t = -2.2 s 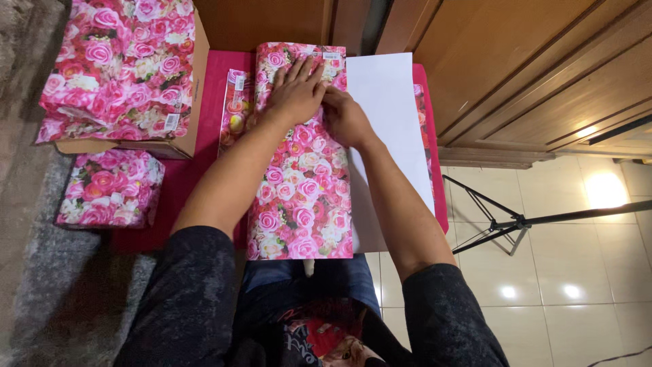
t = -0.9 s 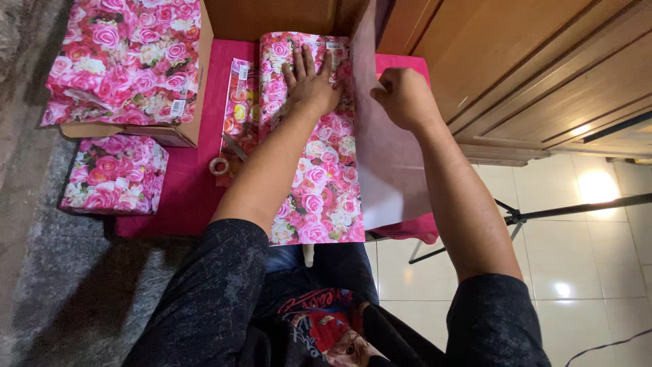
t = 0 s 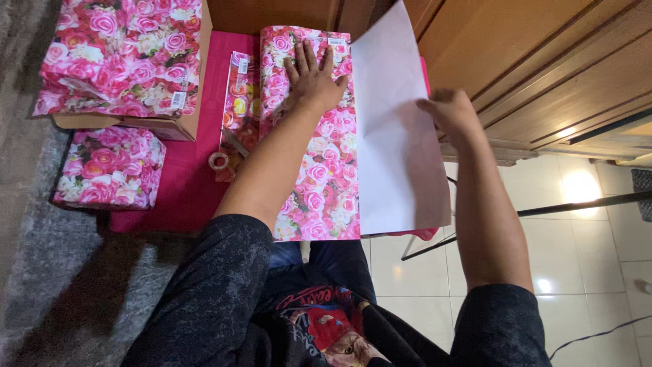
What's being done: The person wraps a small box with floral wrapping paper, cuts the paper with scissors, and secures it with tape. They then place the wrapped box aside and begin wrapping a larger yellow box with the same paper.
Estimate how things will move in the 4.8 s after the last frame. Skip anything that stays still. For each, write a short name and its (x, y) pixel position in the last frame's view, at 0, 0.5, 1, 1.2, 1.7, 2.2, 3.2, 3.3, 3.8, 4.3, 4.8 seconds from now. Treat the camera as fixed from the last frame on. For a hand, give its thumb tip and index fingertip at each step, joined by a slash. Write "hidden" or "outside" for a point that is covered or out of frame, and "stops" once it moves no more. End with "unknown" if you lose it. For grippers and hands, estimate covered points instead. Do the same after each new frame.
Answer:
left hand: (345, 77)/(328, 44) (346, 76)/(327, 44) (350, 85)/(345, 57) (349, 90)/(349, 60) (338, 83)/(331, 59) (334, 73)/(319, 23) (328, 70)/(317, 40) (329, 70)/(318, 40) (329, 68)/(318, 40) (329, 65)/(318, 38) (328, 64)/(314, 31)
right hand: (418, 107)/(425, 111) (451, 131)/(441, 143) (405, 114)/(399, 109) (393, 115)/(385, 107) (327, 121)/(342, 86) (302, 131)/(326, 106) (336, 94)/(354, 69) (337, 80)/(355, 55) (344, 76)/(356, 51) (360, 155)/(367, 138) (368, 143)/(365, 138)

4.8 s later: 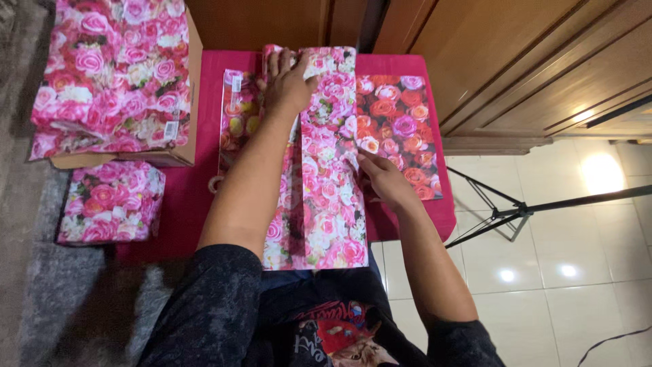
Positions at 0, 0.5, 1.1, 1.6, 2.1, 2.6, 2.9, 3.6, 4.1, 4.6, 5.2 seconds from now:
left hand: (321, 77)/(306, 45) (299, 63)/(268, 62) (296, 80)/(297, 89) (302, 85)/(291, 85) (309, 90)/(302, 61) (307, 95)/(301, 60) (310, 96)/(301, 64) (336, 122)/(332, 88) (325, 91)/(324, 72) (323, 98)/(319, 65) (324, 96)/(320, 65)
right hand: (364, 156)/(361, 150) (351, 125)/(358, 107) (342, 133)/(366, 101) (319, 147)/(339, 111) (313, 147)/(321, 108) (283, 142)/(320, 104) (313, 121)/(327, 102) (375, 139)/(375, 109) (295, 128)/(323, 100) (336, 132)/(366, 107) (347, 101)/(379, 82)

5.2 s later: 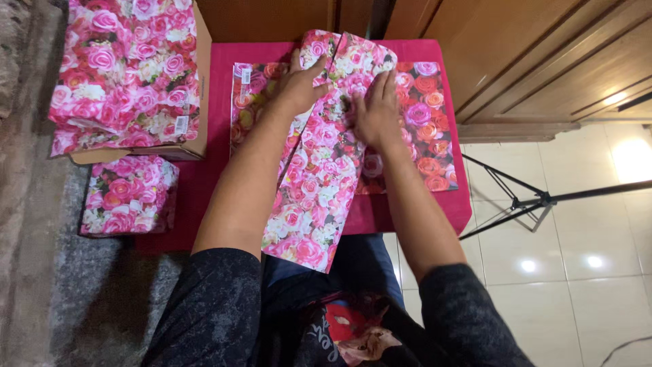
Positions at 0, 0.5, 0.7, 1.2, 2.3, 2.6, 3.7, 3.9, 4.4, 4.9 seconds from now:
pink floral wrapping paper folded around a box: (322, 151) (323, 148) (321, 148) (325, 148) (320, 146) (323, 148) (322, 146) (324, 141) (325, 138) (315, 129)
left hand: (330, 88)/(325, 55) (330, 87)/(325, 54) (331, 85)/(325, 52) (330, 87)/(325, 54) (329, 88)/(324, 54) (332, 89)/(326, 56) (329, 89)/(324, 54) (332, 86)/(328, 48) (337, 81)/(311, 33) (373, 109)/(379, 56)
right hand: (354, 92)/(388, 69) (338, 148)/(370, 122) (354, 96)/(386, 74) (342, 143)/(370, 116) (318, 184)/(315, 140) (318, 189)/(309, 152) (359, 151)/(338, 144) (382, 126)/(382, 129) (374, 111)/(368, 113) (372, 154)/(371, 150)

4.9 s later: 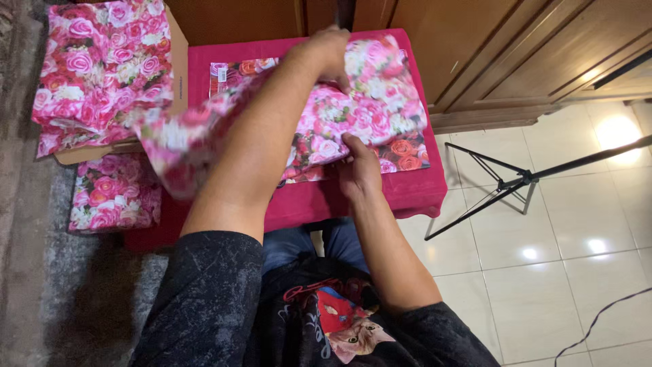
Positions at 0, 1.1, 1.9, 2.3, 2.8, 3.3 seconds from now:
pink floral wrapping paper folded around a box: (290, 117) (290, 110) (303, 120) (304, 98) (295, 113) (300, 117)
left hand: (343, 95)/(346, 44) (360, 114)/(385, 69) (321, 170)/(277, 149) (307, 150)/(266, 128) (296, 140)/(282, 112) (305, 135)/(303, 109)
right hand: (346, 137)/(345, 135) (390, 120)/(392, 107) (367, 138)/(380, 116) (353, 142)/(367, 112) (316, 163)/(356, 118) (314, 120)/(310, 88)

